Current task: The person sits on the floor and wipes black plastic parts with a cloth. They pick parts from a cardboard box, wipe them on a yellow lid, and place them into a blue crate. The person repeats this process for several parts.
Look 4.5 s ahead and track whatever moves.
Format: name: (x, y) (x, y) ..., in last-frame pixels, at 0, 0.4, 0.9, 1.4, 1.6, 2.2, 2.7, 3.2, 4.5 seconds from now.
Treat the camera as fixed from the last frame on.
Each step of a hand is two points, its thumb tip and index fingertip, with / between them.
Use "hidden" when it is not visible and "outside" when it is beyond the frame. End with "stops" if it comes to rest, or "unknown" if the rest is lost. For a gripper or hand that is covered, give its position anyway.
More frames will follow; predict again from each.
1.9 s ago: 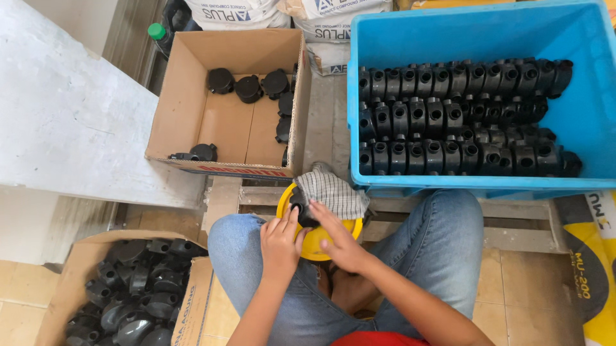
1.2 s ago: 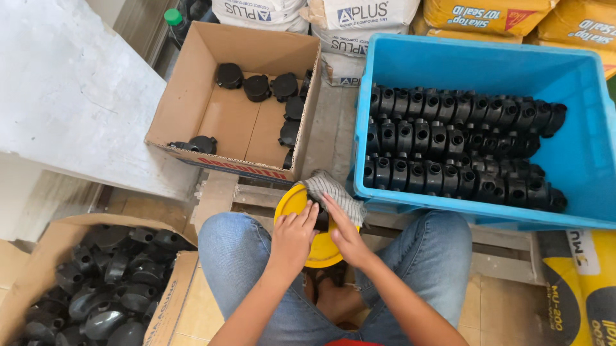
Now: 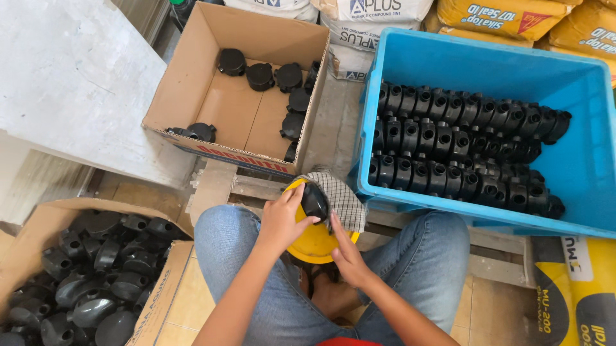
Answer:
grey checked cloth: (341, 199) (339, 194) (341, 196) (335, 189) (330, 189) (336, 186) (340, 188) (337, 190) (340, 182)
left hand: (317, 218)/(302, 184) (314, 218)/(298, 188) (310, 217)/(297, 191) (314, 215)/(305, 205) (310, 217)/(303, 225) (318, 220)/(303, 187) (318, 220)/(318, 195) (313, 219)/(299, 184) (318, 208)/(323, 190)
right hand: (332, 250)/(330, 217) (320, 235)/(318, 199) (322, 252)/(318, 212) (317, 227)/(326, 204) (320, 217)/(325, 193) (332, 211)/(328, 196) (315, 221)/(316, 200) (309, 221)/(309, 201) (321, 209)/(323, 185)

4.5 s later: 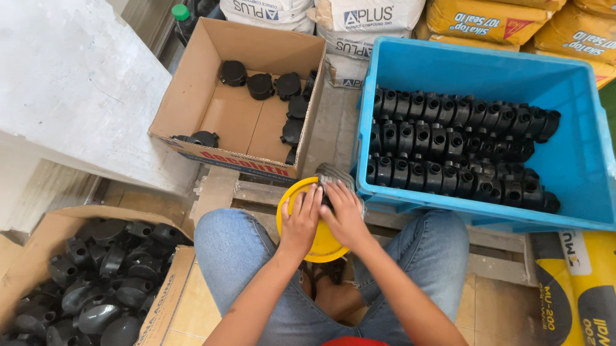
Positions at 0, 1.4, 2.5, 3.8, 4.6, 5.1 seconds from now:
black round plastic part: (325, 199) (317, 197) (320, 202) (317, 198) (314, 198) (313, 194)
grey checked cloth: (339, 183) (324, 179) (334, 186) (339, 185) (329, 178) (339, 183)
left hand: (318, 208)/(323, 190) (320, 211)/(316, 195) (320, 211)/(316, 200) (318, 206)/(312, 197) stops
right hand: (321, 209)/(322, 186) (328, 195)/(330, 191) (350, 190)/(344, 190) (324, 211)/(325, 191) (330, 196)/(331, 196) (341, 202)/(340, 199)

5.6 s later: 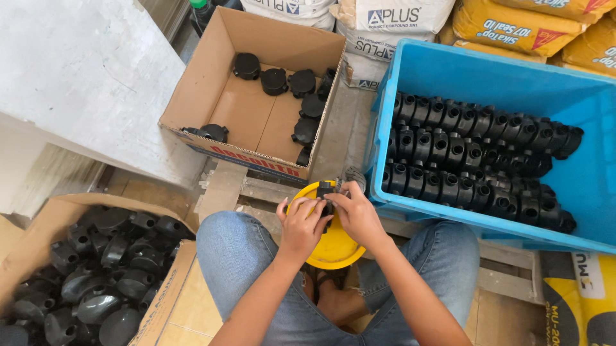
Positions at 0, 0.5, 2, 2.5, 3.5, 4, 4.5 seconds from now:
black round plastic part: (325, 200) (326, 200) (325, 212) (324, 213) (324, 214) (321, 209) (321, 208)
grey checked cloth: (353, 183) (353, 183) (354, 189) (352, 195) stops
left hand: (331, 215)/(325, 201) (331, 215)/(325, 203) (329, 236)/(314, 202) (329, 236)/(313, 202) (328, 233)/(313, 201) (322, 234)/(308, 197) (321, 233)/(307, 196)
right hand: (336, 202)/(328, 199) (338, 202)/(333, 199) (327, 213)/(330, 191) (324, 240)/(323, 212) (323, 231)/(328, 201) (323, 239)/(323, 212) (324, 239)/(326, 209)

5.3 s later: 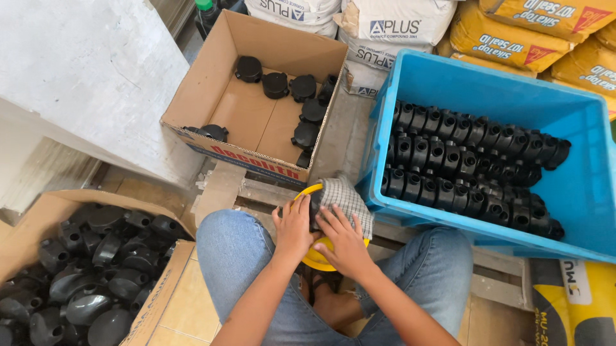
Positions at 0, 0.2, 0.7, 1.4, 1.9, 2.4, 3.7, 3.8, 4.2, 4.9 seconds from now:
black round plastic part: (317, 210) (313, 214) (315, 213) (318, 211) (326, 209) (325, 211) (332, 210) (331, 209) (330, 211) (491, 171)
grey checked cloth: (345, 201) (343, 195) (342, 202) (348, 202) (356, 209) (353, 201) stops
left hand: (318, 235)/(307, 197) (309, 231)/(303, 189) (315, 231)/(308, 199) (320, 233)/(307, 198) (322, 231)/(308, 197) (323, 233)/(307, 197) (322, 249)/(328, 202) (328, 242)/(327, 202) (335, 234)/(328, 206) (489, 192)/(497, 158)
right hand: (312, 246)/(316, 217) (302, 227)/(307, 199) (313, 249)/(315, 226) (322, 243)/(322, 218) (318, 253)/(335, 221) (323, 219)/(335, 192) (313, 239)/(341, 196) (314, 239)/(340, 195) (312, 238)/(336, 197) (462, 198)/(492, 151)

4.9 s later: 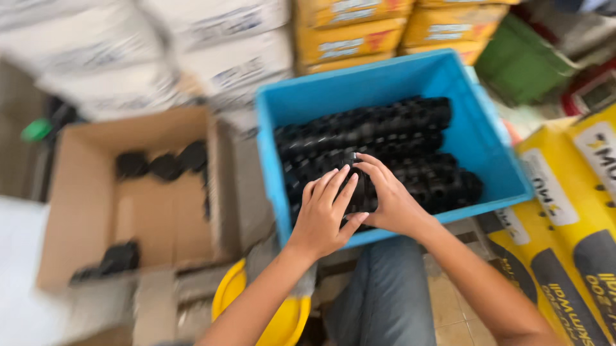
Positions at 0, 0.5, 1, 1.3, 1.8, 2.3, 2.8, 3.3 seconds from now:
black round plastic part: (358, 190) (396, 153) (386, 159) (388, 154) (368, 150) hidden hidden hidden
black round plastic part: (194, 156) (194, 156) (194, 156) (194, 156) (194, 156) (194, 156) (194, 162) (148, 180)
left hand: (365, 214)/(357, 177) (377, 189)/(370, 158) (369, 187)/(372, 161) (373, 185)/(373, 158) (355, 173)/(349, 144) (181, 192)/(158, 165) (172, 195)/(149, 174) (161, 210)/(128, 179)
right hand: (355, 219)/(355, 166) (394, 180)/(394, 146) (384, 179)/(385, 157) (381, 175)/(384, 143) (357, 166)/(362, 131) (174, 190)/(161, 156) (199, 182)/(187, 159) (154, 203)/(146, 170)

